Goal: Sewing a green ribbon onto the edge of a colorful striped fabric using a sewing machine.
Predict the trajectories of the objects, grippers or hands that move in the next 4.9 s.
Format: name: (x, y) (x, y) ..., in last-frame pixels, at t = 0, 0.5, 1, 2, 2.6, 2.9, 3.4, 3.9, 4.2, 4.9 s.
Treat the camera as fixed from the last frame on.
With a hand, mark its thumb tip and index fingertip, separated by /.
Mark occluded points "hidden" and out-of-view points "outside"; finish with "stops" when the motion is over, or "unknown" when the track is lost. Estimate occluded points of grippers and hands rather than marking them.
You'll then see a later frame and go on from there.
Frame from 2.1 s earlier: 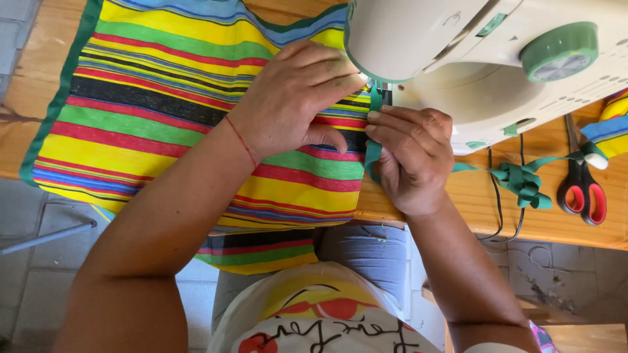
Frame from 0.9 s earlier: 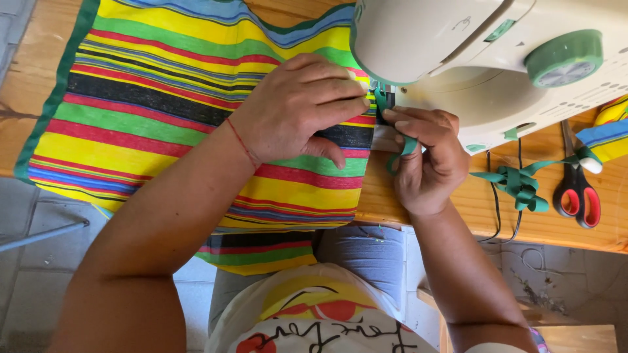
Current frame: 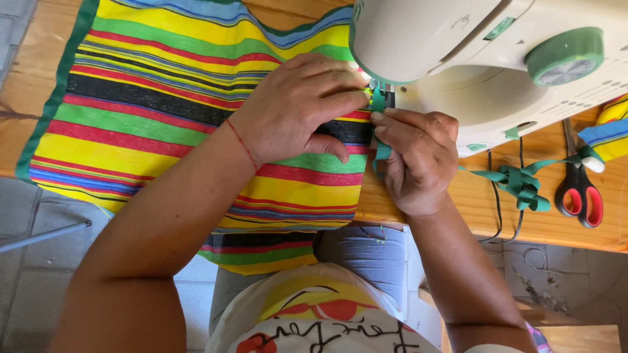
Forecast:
green ribbon: (383, 151) (381, 148) (380, 146) (389, 148) (383, 147) (382, 146) (380, 145) (406, 133) (399, 137) (383, 144)
left hand: (355, 167)/(363, 97) (356, 163)/(365, 94) (353, 160)/(365, 91) (345, 158)/(368, 115) (351, 165)/(364, 100) (350, 162)/(365, 98) (350, 159)/(363, 95) (350, 168)/(365, 108) (352, 167)/(365, 109) (352, 154)/(365, 98)
right hand: (389, 148)/(379, 134) (390, 143)/(379, 132) (390, 138)/(378, 129) (396, 146)/(383, 133) (389, 146)/(379, 134) (387, 144)/(377, 133) (387, 142)/(377, 130) (411, 131)/(403, 121) (405, 136)/(394, 125) (393, 140)/(383, 131)

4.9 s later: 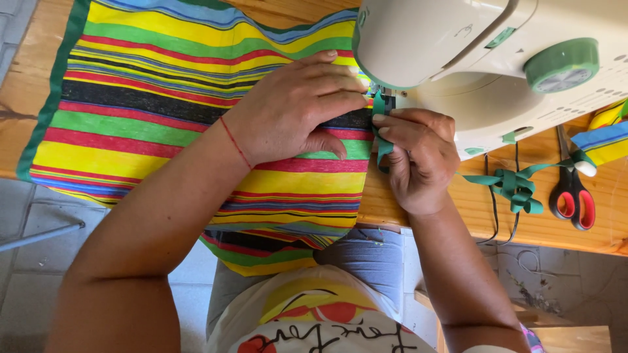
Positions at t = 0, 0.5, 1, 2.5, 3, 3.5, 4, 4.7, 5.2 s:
colorful striped fabric: (200, 131) (200, 130) (200, 130) (202, 122) (204, 118) stops
green ribbon: (385, 147) (384, 145) (397, 140) (381, 145) (381, 143) (378, 143) (397, 141) (385, 143) (382, 141)
left hand: (353, 157)/(366, 102) (352, 152)/(366, 98) (350, 169)/(366, 117) (351, 147)/(367, 103) (352, 142)/(365, 99) (352, 165)/(369, 108) (351, 166)/(372, 111) (352, 160)/(364, 106) (353, 151)/(365, 99)
right hand: (394, 144)/(384, 135) (392, 142)/(383, 133) (404, 135)/(393, 124) (391, 138)/(381, 129) (390, 135)/(380, 127) (386, 135)/(375, 121) (403, 137)/(387, 125) (390, 138)/(378, 128) (389, 135)/(378, 127)

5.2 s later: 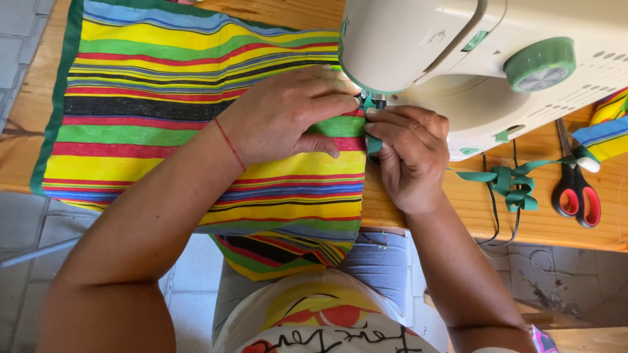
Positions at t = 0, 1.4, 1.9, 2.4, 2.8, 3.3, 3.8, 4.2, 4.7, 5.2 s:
green ribbon: (373, 144) (398, 138) (380, 147) (380, 146) (379, 145) (375, 144) (397, 137) (384, 145) (380, 146) (378, 144)
left hand: (346, 155)/(356, 104) (350, 153)/(354, 106) (349, 158)/(357, 117) (346, 155)/(359, 105) (349, 158)/(358, 101) (347, 159)/(357, 98) (348, 168)/(356, 122) (348, 165)/(358, 119) (346, 167)/(358, 115) (346, 165)/(360, 110)
right hand: (379, 138)/(369, 130) (402, 136)/(391, 126) (384, 146)/(374, 136) (386, 145)/(375, 134) (386, 141)/(374, 132) (382, 140)/(372, 132) (402, 138)/(395, 127) (390, 143)/(382, 136) (385, 143)/(380, 134) (384, 141)/(379, 132)

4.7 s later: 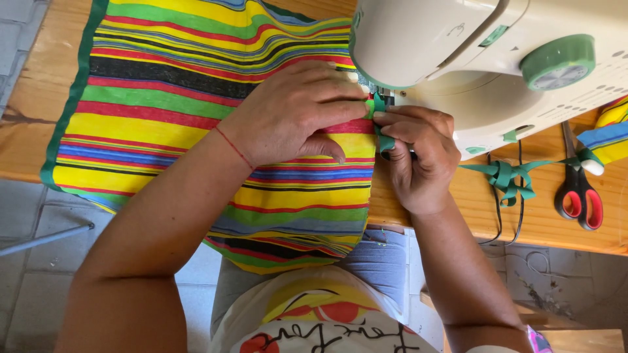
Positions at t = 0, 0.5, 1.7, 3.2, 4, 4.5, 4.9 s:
colorful striped fabric: (212, 115) (211, 114) (210, 113) (212, 113) (213, 112) (222, 100) (217, 101)
green ribbon: (387, 143) (384, 142) (411, 129) (386, 140) (385, 144) (403, 141) (409, 137)
left hand: (351, 164)/(364, 111) (351, 162)/(367, 106) (351, 168)/(370, 116) (351, 161)/(365, 95) (243, 135)/(202, 63) (310, 91)/(311, 42) (346, 159)/(365, 110)
right hand: (392, 141)/(386, 131) (391, 139)/(385, 129) (411, 121)/(401, 115) (388, 138)/(378, 126) (387, 142)/(381, 130) (403, 140)/(389, 127) (408, 136)/(393, 124)

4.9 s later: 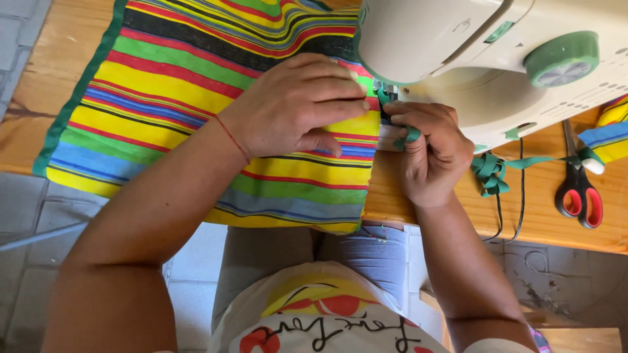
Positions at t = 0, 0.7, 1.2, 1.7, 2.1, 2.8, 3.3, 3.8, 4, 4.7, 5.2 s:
green ribbon: (411, 134) (390, 142) (388, 141) (386, 139) (383, 137) (399, 146) (397, 145) (395, 144) (394, 143) (392, 141) (382, 142)
left hand: (348, 155)/(368, 107) (353, 159)/(370, 101) (352, 155)/(370, 97) (351, 158)/(366, 96) (346, 162)/(366, 90) (350, 171)/(369, 111) (351, 166)/(370, 109) (350, 166)/(369, 105) (350, 166)/(368, 103) (348, 161)/(369, 100) (346, 157)/(368, 100)
right hand: (410, 133)/(396, 121) (392, 140)/(381, 129) (390, 140)/(382, 127) (389, 138)/(380, 124) (388, 134)/(380, 123) (399, 144)/(388, 133) (400, 144)/(388, 132) (397, 142)/(387, 129) (396, 141)/(386, 129) (393, 138)/(384, 126) (387, 137)/(380, 127)

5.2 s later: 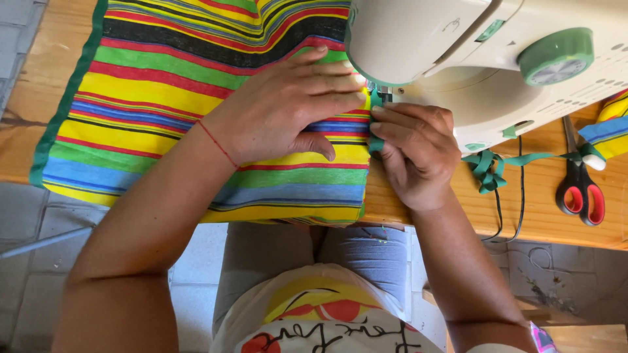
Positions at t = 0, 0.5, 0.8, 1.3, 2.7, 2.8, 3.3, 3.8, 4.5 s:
green ribbon: (376, 144) (400, 149) (392, 149) (387, 149) (402, 139) (391, 144) (384, 146) (382, 143) (381, 141)
left hand: (341, 160)/(361, 101) (344, 186)/(367, 120) (347, 183)/(366, 115) (347, 170)/(364, 101) (342, 177)/(363, 112) (343, 176)/(362, 114) (343, 168)/(364, 99) (342, 161)/(364, 99) (347, 152)/(364, 90)
right hand: (381, 139)/(374, 128) (399, 147)/(388, 134) (393, 149)/(382, 137) (390, 146)/(380, 136) (403, 136)/(391, 126) (394, 142)/(383, 129) (389, 142)/(379, 133) (388, 140)/(379, 131) (387, 136)/(376, 126)

